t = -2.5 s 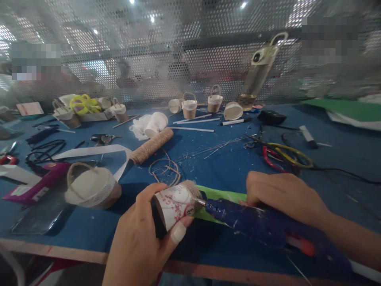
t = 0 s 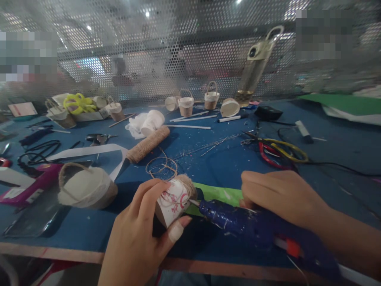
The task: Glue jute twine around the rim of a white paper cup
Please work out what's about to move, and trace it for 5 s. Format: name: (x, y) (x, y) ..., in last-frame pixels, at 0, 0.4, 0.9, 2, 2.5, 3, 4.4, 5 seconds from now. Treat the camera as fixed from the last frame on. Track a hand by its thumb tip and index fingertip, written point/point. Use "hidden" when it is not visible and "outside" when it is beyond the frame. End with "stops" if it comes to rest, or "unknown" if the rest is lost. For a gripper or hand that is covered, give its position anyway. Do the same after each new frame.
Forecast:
right hand: (243, 202)/(249, 211) (238, 206)/(252, 209) (242, 198)/(256, 211) (247, 195)/(257, 212) (239, 211)/(254, 213) (237, 214)/(255, 215) (241, 210)/(253, 213) (239, 212)/(249, 211)

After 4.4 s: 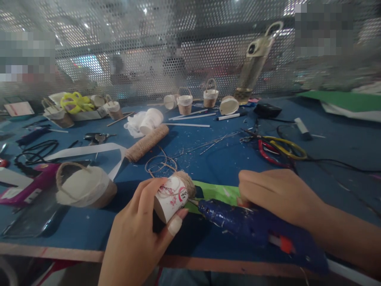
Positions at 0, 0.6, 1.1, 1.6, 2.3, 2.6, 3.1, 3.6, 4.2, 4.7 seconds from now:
white paper cup with pink blossom print, partly wrapped in jute twine: (173, 196) (173, 196) (172, 195) (175, 196) (181, 203) stops
blue hot glue gun with red trigger: (264, 230) (264, 226) (263, 221) (234, 193) (204, 163) stops
left hand: (180, 204)/(166, 184) (180, 205)/(166, 184) (179, 204)/(165, 182) (179, 207)/(165, 183) (188, 215)/(176, 188) (187, 216)/(175, 186) (186, 215)/(176, 185) (187, 217)/(176, 187) (188, 217)/(176, 188) (190, 216)/(177, 188)
right hand: (240, 207)/(252, 210) (238, 209)/(249, 208) (240, 197)/(250, 204) unknown

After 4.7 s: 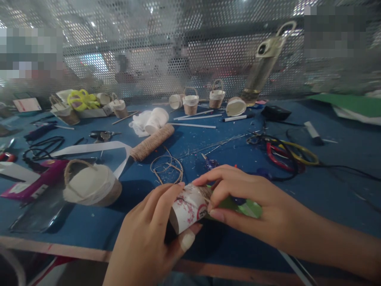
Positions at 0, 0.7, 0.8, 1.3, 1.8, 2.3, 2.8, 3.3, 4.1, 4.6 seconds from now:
right hand: (208, 212)/(216, 218) (210, 212)/(217, 218) (210, 211)/(218, 218) (211, 211)/(217, 217) (211, 211)/(215, 217) (211, 211)/(214, 218) (211, 213)/(216, 220) (215, 211)/(215, 219) stops

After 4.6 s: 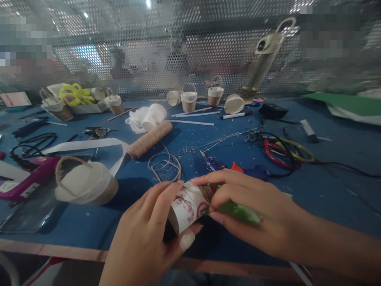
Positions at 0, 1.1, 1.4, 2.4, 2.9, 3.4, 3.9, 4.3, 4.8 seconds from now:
right hand: (215, 207)/(216, 217) (214, 211)/(214, 219) (213, 211)/(213, 219) stops

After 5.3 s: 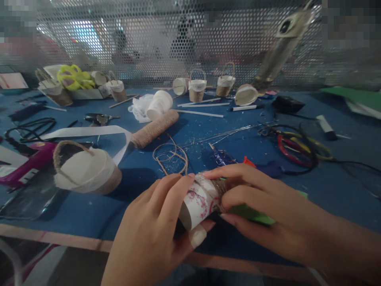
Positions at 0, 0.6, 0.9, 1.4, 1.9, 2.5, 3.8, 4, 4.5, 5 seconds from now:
left hand: (206, 215)/(193, 180) (205, 215)/(192, 180) (206, 215)/(193, 180) (205, 215)/(192, 179) (208, 216)/(192, 179) (209, 217)/(193, 181) (218, 225)/(193, 182) (217, 224)/(193, 182) stops

